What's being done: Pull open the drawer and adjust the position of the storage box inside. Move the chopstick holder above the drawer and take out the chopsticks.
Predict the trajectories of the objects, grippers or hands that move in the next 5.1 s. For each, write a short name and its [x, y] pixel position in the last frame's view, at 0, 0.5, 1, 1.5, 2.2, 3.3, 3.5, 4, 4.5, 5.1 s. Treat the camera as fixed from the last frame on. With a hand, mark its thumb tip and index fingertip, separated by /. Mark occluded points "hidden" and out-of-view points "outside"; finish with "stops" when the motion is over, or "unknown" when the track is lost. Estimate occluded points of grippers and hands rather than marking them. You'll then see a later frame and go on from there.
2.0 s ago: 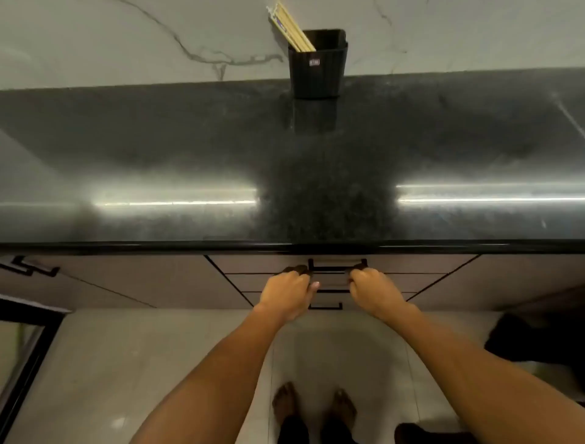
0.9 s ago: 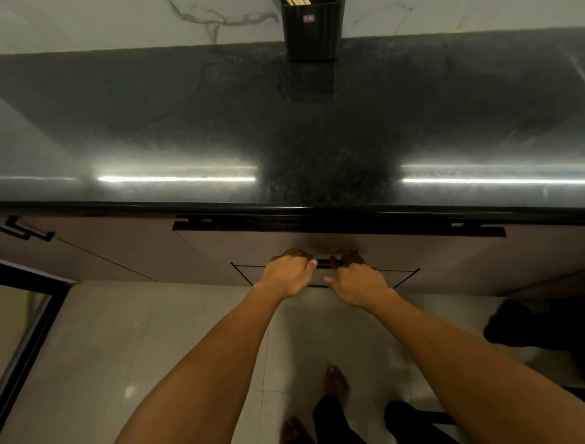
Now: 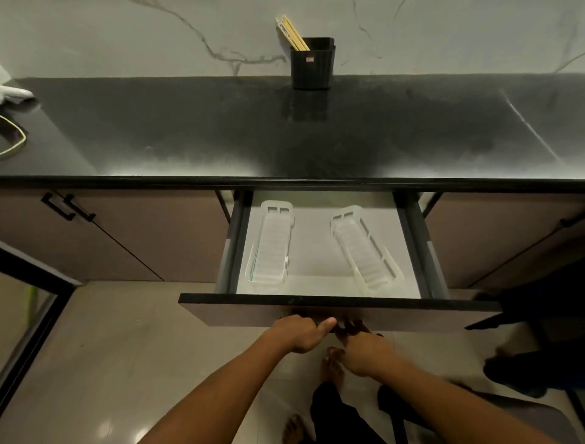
kitchen drawer with black handle: [331, 261] [331, 264] [326, 277] stops
white slotted plastic tray: [271, 244] [271, 244] [272, 260] [270, 265] [300, 282] stops
white slotted plastic tray: [365, 249] [365, 249] [367, 268] [362, 272] [347, 282] stops
left hand: [332, 319]/[315, 331] [336, 343]/[321, 349] [273, 241]/[263, 239] [250, 258]/[251, 251] [277, 275]/[285, 267] [274, 244]/[268, 235] [271, 183]/[265, 179] [276, 35]/[274, 54] [282, 40]/[279, 52] [289, 51]/[294, 60]
right hand: [329, 349]/[333, 321] [340, 360]/[340, 346] [380, 260]/[384, 256] [394, 276]/[386, 274] [372, 292]/[367, 282] [364, 251]/[380, 240] [364, 182]/[377, 180] [371, 21]/[372, 35] [353, 31]/[352, 44] [342, 47]/[337, 62]

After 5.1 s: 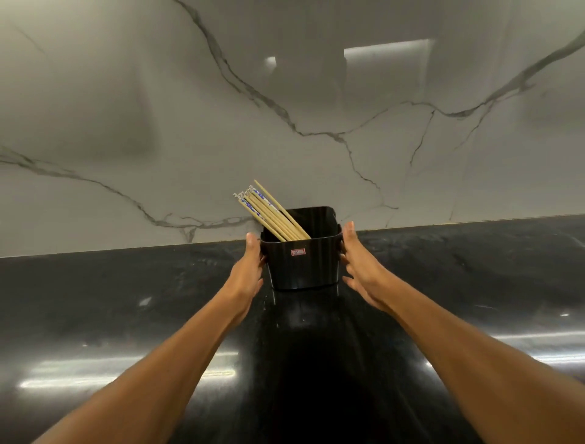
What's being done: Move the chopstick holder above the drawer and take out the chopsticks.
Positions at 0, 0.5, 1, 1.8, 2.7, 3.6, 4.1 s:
black chopstick holder: [302, 253] [344, 424] outside outside stops
left hand: [251, 234]/[265, 237] [227, 443]/[285, 400] outside outside outside outside outside
right hand: [346, 222]/[338, 233] [475, 422]/[402, 375] unknown

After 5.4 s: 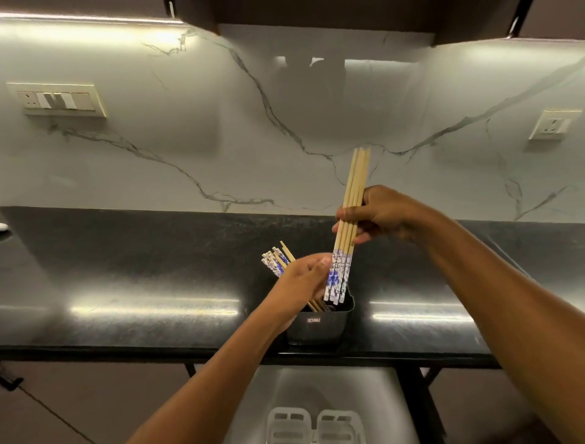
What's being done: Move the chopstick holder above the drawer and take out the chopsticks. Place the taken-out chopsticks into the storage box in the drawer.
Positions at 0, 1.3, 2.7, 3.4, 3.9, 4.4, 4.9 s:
bunch of blue-patterned wooden chopsticks: [347, 227] [347, 281] [399, 289] [384, 374] outside outside outside
left hand: [332, 258]/[344, 263] [358, 314]/[373, 322] [397, 314]/[400, 318] [390, 412]/[396, 415] outside outside outside
right hand: [338, 212]/[339, 215] [344, 261]/[334, 263] [396, 282]/[393, 285] [379, 357]/[373, 361] outside outside [341, 387]/[336, 385]

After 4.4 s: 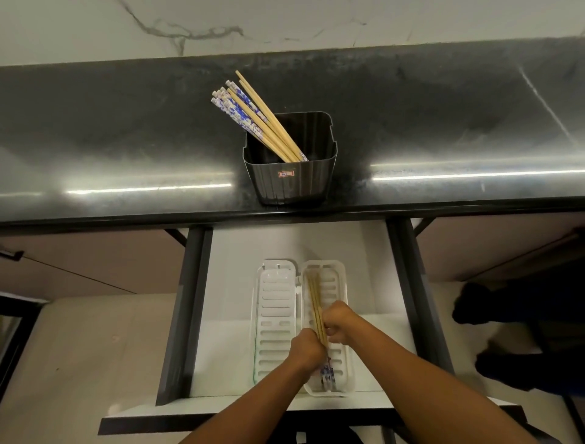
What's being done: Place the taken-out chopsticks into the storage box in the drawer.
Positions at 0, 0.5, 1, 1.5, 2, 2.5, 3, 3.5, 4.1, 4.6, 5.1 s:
bunch of blue-patterned wooden chopsticks: [321, 330] [314, 296] stops
bunch of blue-patterned wooden chopsticks: hidden hidden [262, 116] [262, 118] [272, 123] [294, 28] [326, 107] [329, 134] [314, 143] [291, 76] [304, 80]
left hand: [319, 348]/[323, 345] [288, 300]/[296, 303] [241, 183]/[249, 167] [239, 179]/[248, 168] [225, 176]/[234, 165] [216, 124]/[224, 114] [338, 133]/[348, 135] [340, 165]/[345, 181] [325, 172]/[330, 186] [309, 92]/[327, 93] [314, 114]/[329, 111]
right hand: [323, 321]/[318, 321] [317, 239]/[311, 238] [258, 133]/[265, 120] [261, 139]/[269, 127] [270, 133]/[274, 126] [277, 2]/[282, 6] [305, 66]/[313, 70] [332, 60]/[336, 59] outside [365, 93]/[360, 78] [323, 148]/[319, 154]

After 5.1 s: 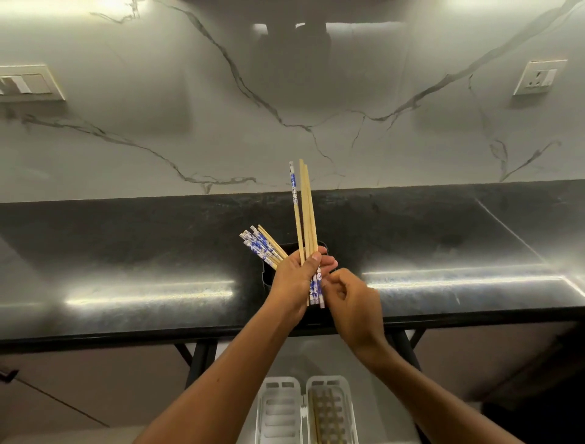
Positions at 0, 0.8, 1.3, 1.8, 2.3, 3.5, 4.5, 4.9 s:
bunch of blue-patterned wooden chopsticks: [308, 233] [308, 258] [298, 227] [309, 231] [361, 247] [378, 260] outside outside
left hand: [316, 253]/[326, 250] [309, 276]/[318, 275] [307, 247]/[314, 244] [316, 254]/[321, 249] [359, 268]/[368, 275] [371, 289]/[373, 286] outside outside
right hand: [324, 278]/[322, 284] [326, 182]/[329, 171] [323, 255]/[324, 266] [319, 254]/[323, 263] [352, 227]/[350, 228] [366, 261]/[365, 264] [324, 440]/[326, 441] outside

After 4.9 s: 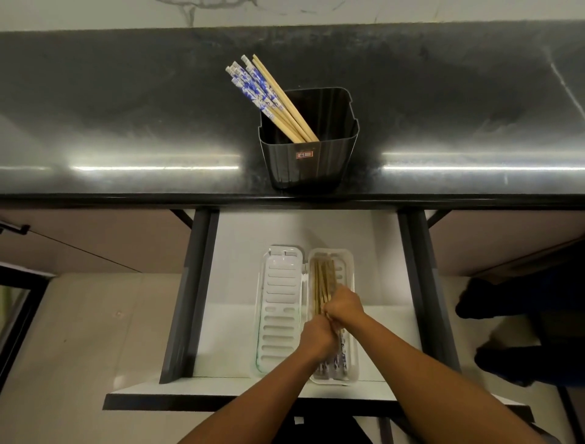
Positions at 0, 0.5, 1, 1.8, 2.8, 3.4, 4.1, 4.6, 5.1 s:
bunch of blue-patterned wooden chopsticks: [325, 316] [325, 267] stops
bunch of blue-patterned wooden chopsticks: hidden hidden [276, 91] [285, 96] [292, 102] [328, 59] [323, 84] [311, 102] [257, 65]
left hand: [328, 328]/[331, 326] [311, 276]/[322, 280] [237, 106]/[246, 102] [252, 87]/[258, 86] [246, 96]/[257, 95] [223, 81]/[233, 73] [332, 116]/[337, 128] [319, 134]/[325, 143] [274, 89]/[291, 97]
right hand: [330, 310]/[328, 307] [329, 239]/[325, 246] [286, 96]/[279, 100] [273, 127]/[280, 114] [290, 114]/[289, 109] [310, 42]/[312, 46] [316, 17]/[320, 10] outside outside

